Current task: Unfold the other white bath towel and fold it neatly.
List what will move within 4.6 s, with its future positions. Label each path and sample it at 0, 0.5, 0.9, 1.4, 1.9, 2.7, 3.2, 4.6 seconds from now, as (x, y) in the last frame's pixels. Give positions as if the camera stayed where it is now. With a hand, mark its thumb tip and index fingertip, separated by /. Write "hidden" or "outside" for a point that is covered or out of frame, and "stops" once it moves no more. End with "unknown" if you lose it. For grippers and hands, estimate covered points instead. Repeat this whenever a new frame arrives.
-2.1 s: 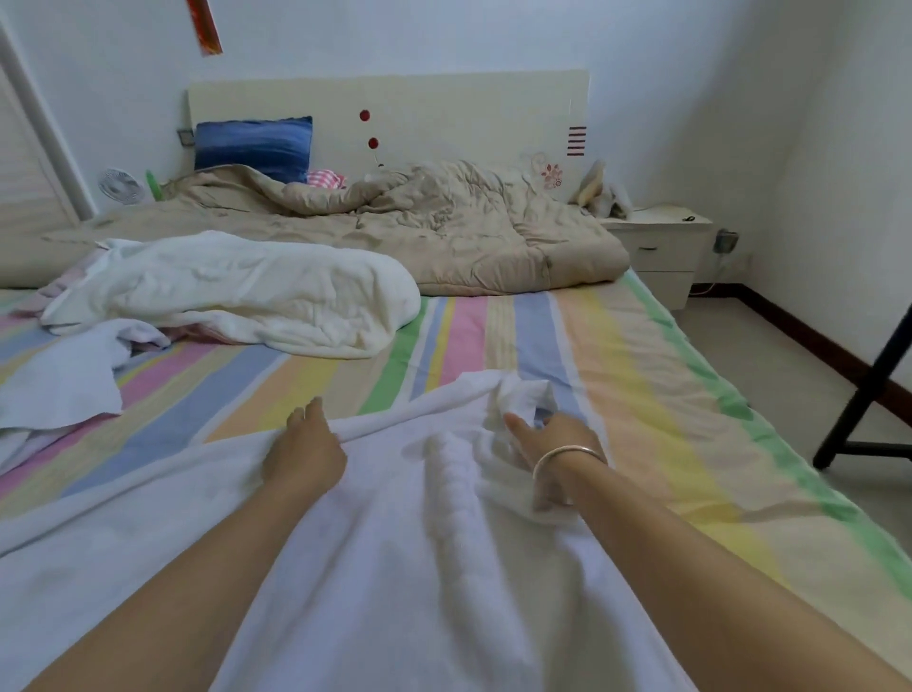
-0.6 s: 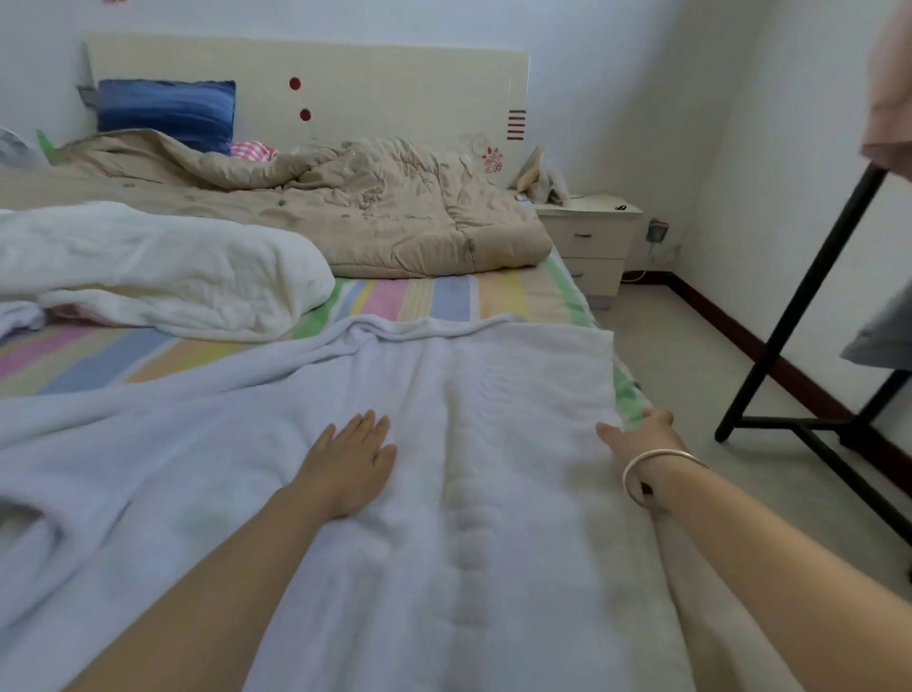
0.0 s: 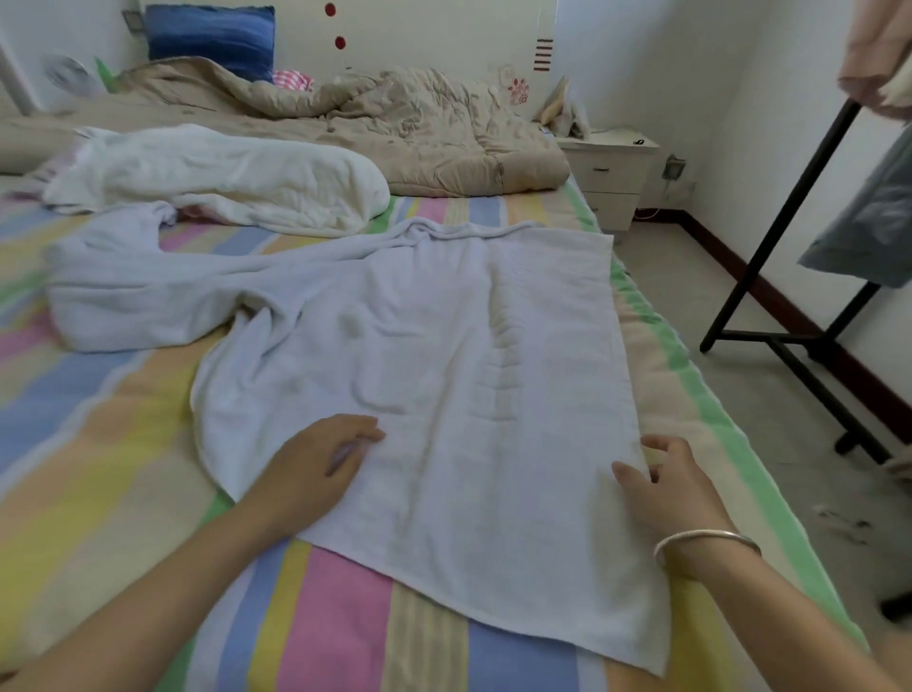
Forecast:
white bath towel: (370, 350) (366, 375) (368, 371) (371, 449) (370, 436) (360, 359) (410, 337) (421, 298)
left hand: (362, 448)/(383, 433) (228, 524)/(268, 485) (241, 464)/(217, 486) (309, 670)/(297, 656) (365, 520)/(369, 486) (492, 359)/(481, 334) (539, 338)/(525, 316) (428, 241)/(437, 223)
right hand: (611, 464)/(641, 442) (629, 523)/(651, 506) (668, 534)/(674, 524) (777, 583)/(789, 590) (561, 490)/(569, 433) (646, 361)/(674, 357) (682, 333)/(689, 353) (527, 241)/(516, 237)

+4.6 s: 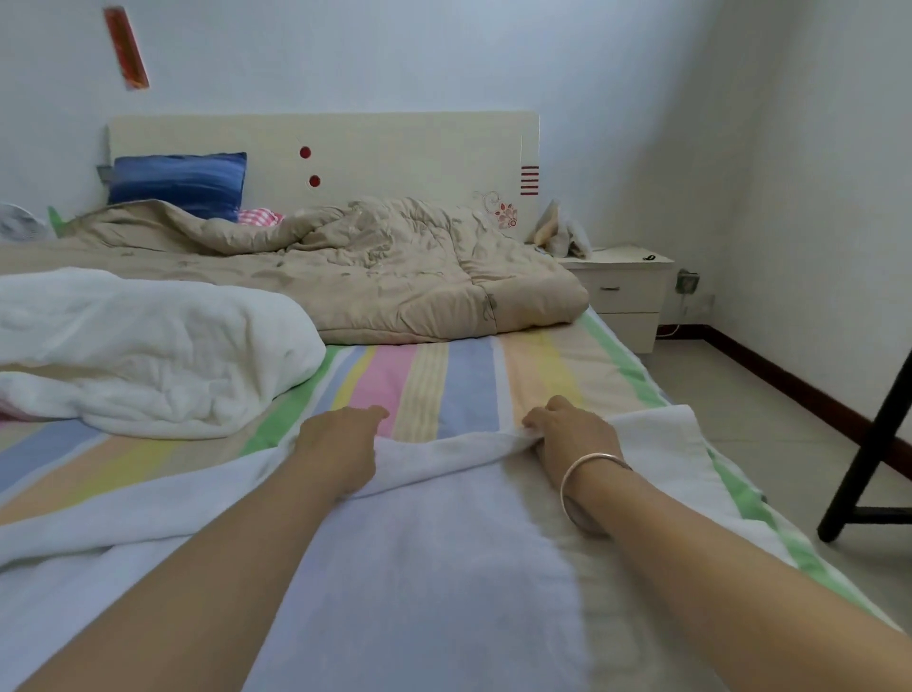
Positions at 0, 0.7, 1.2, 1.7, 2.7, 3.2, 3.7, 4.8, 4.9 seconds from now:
white bath towel: (342, 571) (367, 548) (368, 561) outside hidden outside (55, 680) outside outside
left hand: (369, 434)/(388, 398) (381, 416)/(351, 393) (382, 408)/(393, 397) outside/(288, 622) unknown
right hand: (547, 427)/(526, 416) (488, 402)/(485, 384) (562, 405)/(590, 383) outside/(282, 641) unknown

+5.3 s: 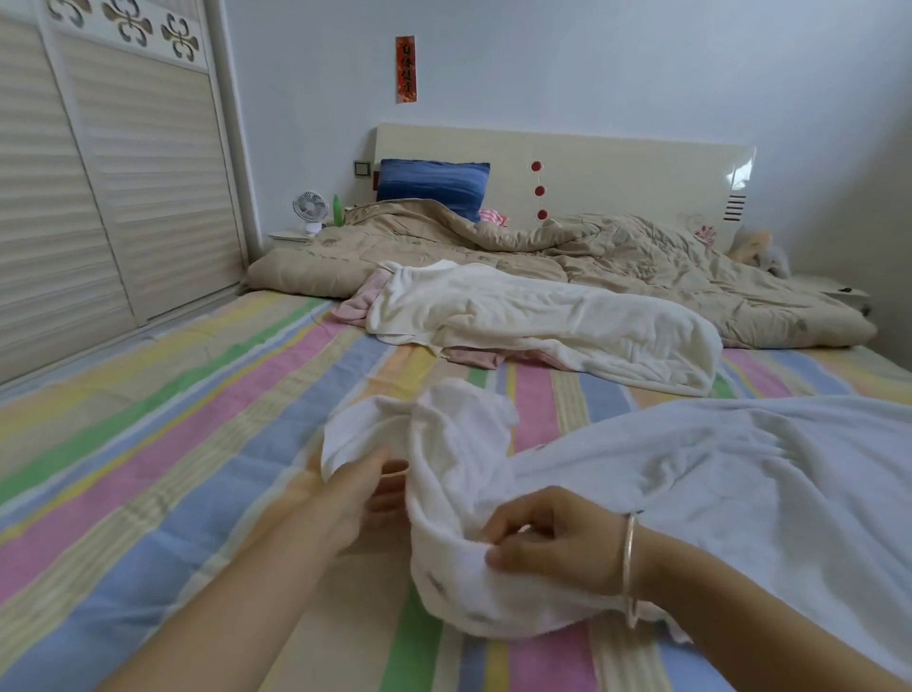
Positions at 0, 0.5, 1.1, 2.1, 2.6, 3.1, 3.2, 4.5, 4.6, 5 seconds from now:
white bath towel: (670, 492) (631, 549) (560, 566) (437, 449) (361, 491) (369, 494) (375, 497) (441, 533) (480, 517) (485, 536)
left hand: (404, 448)/(415, 469) (211, 577)/(85, 566) (298, 492)/(294, 459) (189, 454)/(164, 479) (154, 504)/(160, 539) (39, 390)/(46, 398) (38, 405)/(70, 407) outside (76, 619)/(76, 596) (105, 687)/(113, 678)
right hand: (485, 550)/(481, 553) (488, 601)/(469, 562) (480, 513)/(462, 489) (344, 411)/(361, 375) (118, 603)/(189, 576) (201, 444)/(173, 442) (182, 487)/(182, 451) (430, 660)/(433, 655) (450, 668)/(438, 669) (443, 686)/(433, 688)

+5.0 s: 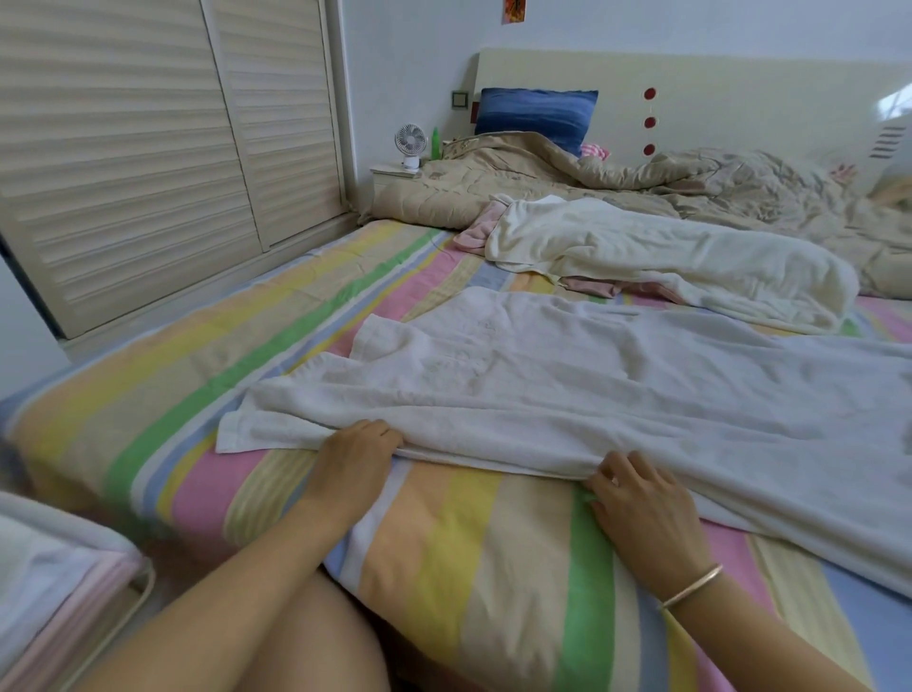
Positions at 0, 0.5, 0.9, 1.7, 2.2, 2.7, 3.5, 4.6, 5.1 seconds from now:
white bath towel: (663, 399) (667, 448) (653, 478) (550, 433) (660, 471) (786, 486) outside (700, 498) (595, 431)
left hand: (374, 474)/(385, 466) (313, 502)/(308, 505) (288, 465)/(309, 475) (205, 461)/(181, 455) (586, 470)/(592, 459) outside outside (432, 457)/(443, 465) (353, 377)/(368, 380)
right hand: (612, 505)/(609, 501) (581, 558)/(600, 571) (518, 603)/(524, 612) (373, 492)/(369, 500) (680, 548)/(662, 536) outside outside (599, 503)/(589, 459) (454, 395)/(449, 376)

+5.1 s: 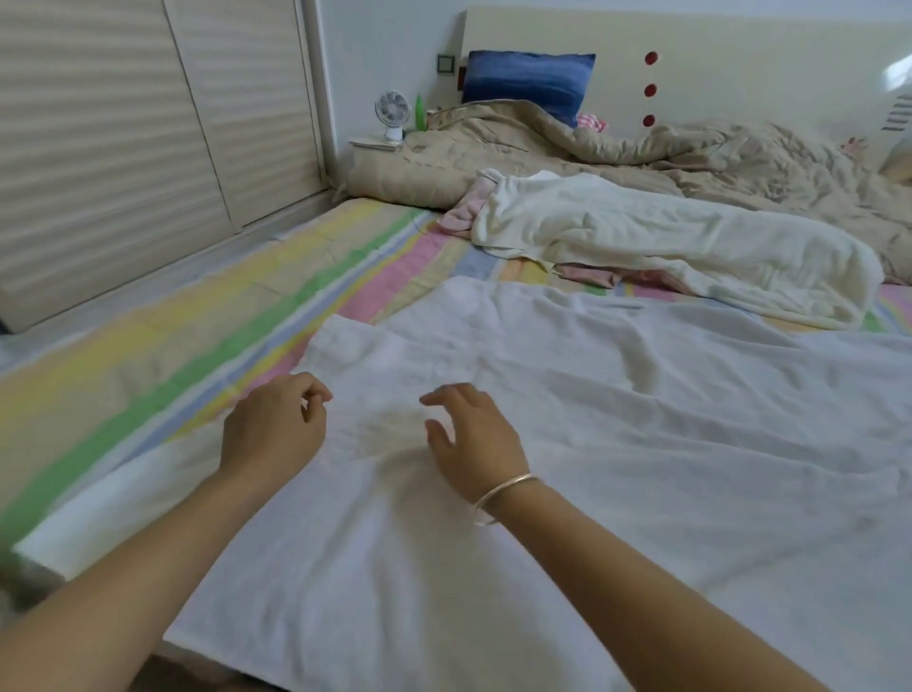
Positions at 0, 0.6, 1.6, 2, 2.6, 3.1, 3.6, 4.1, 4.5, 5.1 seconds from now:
white bath towel: (598, 464) (538, 400) (472, 312) (434, 335) (462, 321) (463, 341) (428, 365) (424, 395) (480, 437) (648, 498)
left hand: (308, 396)/(327, 398) (362, 308)/(371, 308) (399, 249)/(378, 243) (384, 252)/(378, 264) (380, 271)/(388, 271) (278, 348)/(296, 362) (201, 419)/(175, 434) (155, 427)/(123, 447) (136, 470)/(151, 412) (600, 509)/(619, 490)
right hand: (429, 419)/(423, 394) (464, 293)/(476, 300) (446, 196)/(455, 194) (444, 242)/(447, 230) (412, 257)/(411, 241) (311, 332)/(307, 318) (262, 370)/(263, 365) (218, 411)/(217, 364) outside/(81, 588) (716, 630)/(688, 561)

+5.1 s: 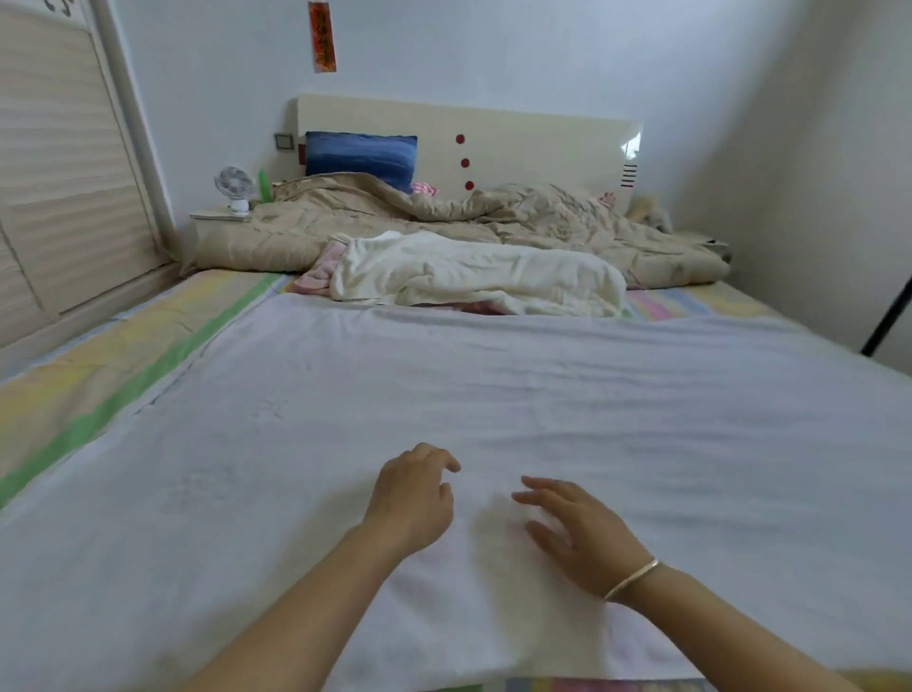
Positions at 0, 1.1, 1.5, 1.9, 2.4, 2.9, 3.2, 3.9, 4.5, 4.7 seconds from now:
white bath towel: (477, 457) (536, 364) (530, 374) (529, 368) (531, 370) (525, 377) (524, 378) (546, 386) (496, 454) (476, 457)
left hand: (446, 474)/(459, 458) (500, 316)/(500, 319) (491, 321)/(498, 314) (497, 304)/(497, 306) (494, 302)/(497, 300) (509, 316)/(497, 300) (506, 318)/(497, 304) (501, 409)/(481, 425) (370, 529)/(351, 533) (299, 554)/(283, 530)
right hand: (518, 520)/(511, 492) (565, 323)/(561, 316) (569, 313)/(574, 322) (574, 311)/(580, 321) (577, 327)/(574, 331) (554, 317)/(557, 305) (553, 321)/(557, 307) (538, 404)/(527, 402) (422, 595)/(425, 555) (347, 645)/(366, 588)

